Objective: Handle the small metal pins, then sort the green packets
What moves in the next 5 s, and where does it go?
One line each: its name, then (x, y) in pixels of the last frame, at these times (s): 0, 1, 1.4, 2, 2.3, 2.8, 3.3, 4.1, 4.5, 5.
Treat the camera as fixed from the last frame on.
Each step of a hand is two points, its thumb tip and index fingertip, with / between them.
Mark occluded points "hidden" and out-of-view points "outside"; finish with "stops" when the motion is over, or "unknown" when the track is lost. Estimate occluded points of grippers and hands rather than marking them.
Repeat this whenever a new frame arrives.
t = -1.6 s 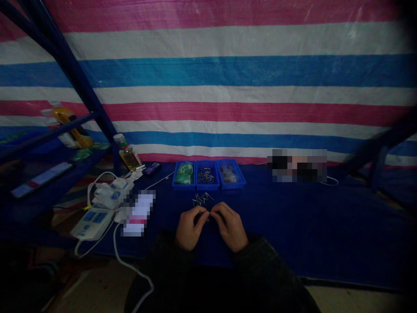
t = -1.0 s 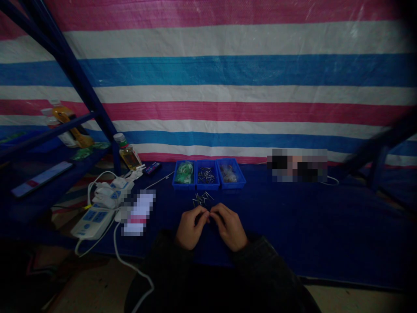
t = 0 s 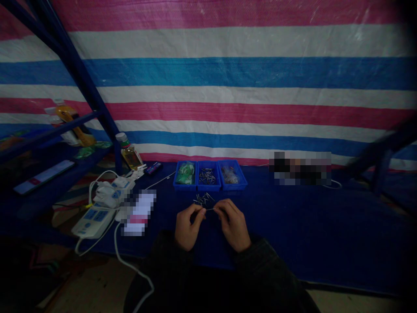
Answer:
left hand: (205, 210)/(206, 217) (197, 206)/(200, 210) (198, 206)/(200, 210) (204, 209)/(206, 211) (205, 211)/(207, 213) (206, 211)/(208, 217) stops
right hand: (218, 208)/(214, 212) (206, 213)/(208, 215) (214, 211)/(212, 214) stops

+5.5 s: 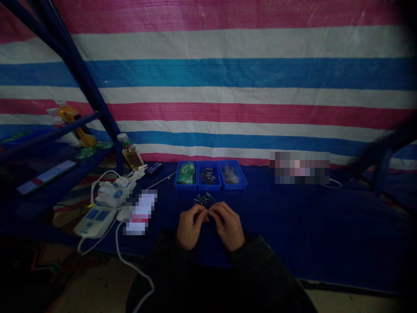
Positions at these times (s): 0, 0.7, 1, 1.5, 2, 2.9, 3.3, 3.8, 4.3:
small metal pin: (208, 211) (208, 209) (208, 209) (217, 175) hidden hidden hidden hidden hidden
left hand: (208, 211)/(209, 217) (204, 208)/(206, 214) (204, 208)/(205, 215) (202, 207)/(204, 211) (203, 207)/(204, 210) (204, 208)/(206, 205) (206, 210)/(208, 209) (208, 211)/(211, 211) (207, 210)/(209, 213)
right hand: (213, 211)/(208, 214) (215, 210)/(212, 213) (216, 211)/(211, 212) (220, 180)/(217, 175) (216, 199)/(215, 198) (214, 209)/(211, 212) (211, 212)/(207, 216) (214, 211)/(207, 211) (213, 212)/(207, 212)

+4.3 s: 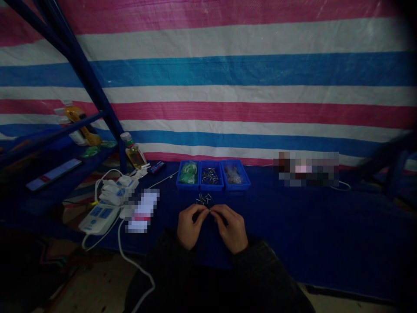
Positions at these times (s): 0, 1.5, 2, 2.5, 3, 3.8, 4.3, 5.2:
left hand: (208, 211)/(210, 214) (209, 211)/(210, 220) (208, 210)/(208, 222) (209, 211)/(210, 217) stops
right hand: (215, 212)/(209, 212) (214, 213)/(211, 217) (214, 213)/(212, 220) (216, 212)/(211, 215) (216, 212)/(210, 214) (219, 208)/(217, 216) stops

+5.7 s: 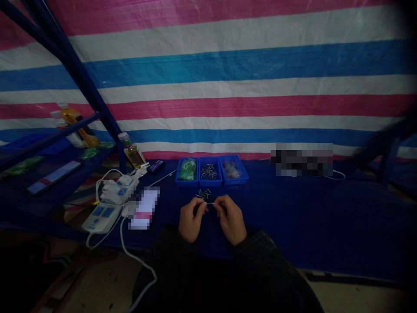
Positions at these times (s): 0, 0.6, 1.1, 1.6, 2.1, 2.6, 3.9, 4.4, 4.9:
small metal pin: (210, 203) (211, 206) (211, 206) (212, 205) (211, 204) (211, 203) (210, 205) (208, 202) (211, 176)
right hand: (217, 205)/(215, 207) (216, 204)/(215, 212) (215, 206)/(211, 210) (217, 205)/(212, 208) (217, 203)/(214, 208) (217, 203)/(214, 207) (216, 205)/(213, 208) (214, 201)/(210, 202) (215, 181)/(210, 178)

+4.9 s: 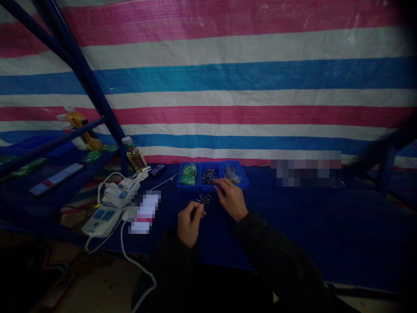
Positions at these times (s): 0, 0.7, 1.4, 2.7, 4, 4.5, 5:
small metal pin: hidden (210, 202) (213, 212) stops
left hand: (202, 205)/(205, 212) (202, 205)/(205, 212) (213, 214)/(214, 212) (211, 213)/(214, 211) (212, 211)/(214, 219) stops
right hand: (216, 185)/(211, 182) (212, 204)/(212, 206) (219, 214)/(215, 216) (216, 212)/(214, 215) (216, 212)/(212, 216) (216, 213)/(212, 211) (218, 211)/(213, 215)

